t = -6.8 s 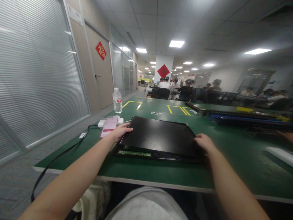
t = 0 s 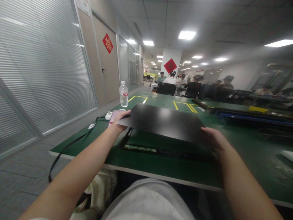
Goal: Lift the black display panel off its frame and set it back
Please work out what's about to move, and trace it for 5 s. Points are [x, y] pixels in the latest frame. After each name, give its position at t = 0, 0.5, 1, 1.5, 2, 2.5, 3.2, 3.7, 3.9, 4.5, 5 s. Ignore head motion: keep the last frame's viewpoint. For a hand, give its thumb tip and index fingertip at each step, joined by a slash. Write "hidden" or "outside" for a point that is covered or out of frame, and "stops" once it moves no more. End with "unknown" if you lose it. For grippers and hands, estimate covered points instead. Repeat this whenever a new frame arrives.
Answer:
black display panel: [167, 123] [161, 122] [160, 124] [161, 125] [161, 126] [162, 127] [163, 128] stops
left hand: [132, 111]/[135, 111] [131, 113]/[135, 108] [134, 115]/[134, 111] [136, 118]/[134, 113] [137, 119]/[134, 114] [138, 119]/[134, 115] [139, 121]/[136, 116] [140, 121]/[136, 117] stops

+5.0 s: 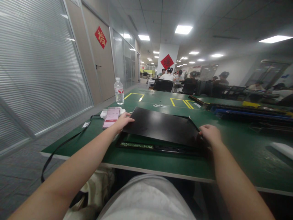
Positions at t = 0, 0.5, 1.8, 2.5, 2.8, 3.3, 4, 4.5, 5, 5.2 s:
left hand: [136, 121]/[132, 116] [135, 121]/[132, 117] [135, 122]/[132, 117] [136, 121]/[137, 117] [136, 120]/[138, 116] [136, 122]/[136, 118] [136, 119]/[135, 115] [135, 124]/[134, 122] [135, 125]/[133, 124] [135, 126]/[132, 126]

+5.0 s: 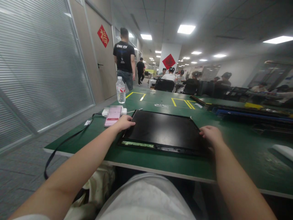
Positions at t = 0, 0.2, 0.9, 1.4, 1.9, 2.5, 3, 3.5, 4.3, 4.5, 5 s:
left hand: [136, 124]/[134, 123] [136, 125]/[134, 124] [135, 125]/[133, 125] [136, 128]/[136, 121] [132, 141]/[141, 127] [130, 142]/[143, 129] [130, 141]/[143, 129] [133, 123]/[135, 120] [130, 120]/[134, 120] stops

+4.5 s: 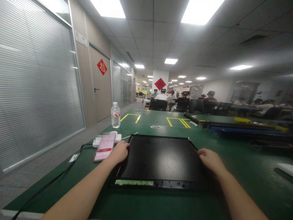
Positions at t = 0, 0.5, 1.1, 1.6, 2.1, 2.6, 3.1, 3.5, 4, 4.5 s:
black display panel: [160, 158] [161, 158] [161, 158] [161, 156] [160, 155] [160, 158] [159, 156] [161, 156] [164, 152] [162, 145]
left hand: [125, 148]/[130, 146] [126, 149]/[131, 147] [125, 148]/[126, 149] [127, 146]/[130, 146] [131, 145]/[128, 138] [133, 145]/[132, 144] [129, 147]/[132, 140] [131, 147]/[131, 136] [132, 145]/[132, 131] [124, 135]/[127, 127]
right hand: [201, 156]/[197, 154] [200, 155]/[196, 154] [199, 157]/[196, 157] [202, 158]/[198, 156] [201, 158]/[198, 157] [203, 159]/[198, 156] [202, 158]/[198, 157] [201, 158]/[198, 158] [199, 153]/[198, 153] [202, 143]/[197, 142]

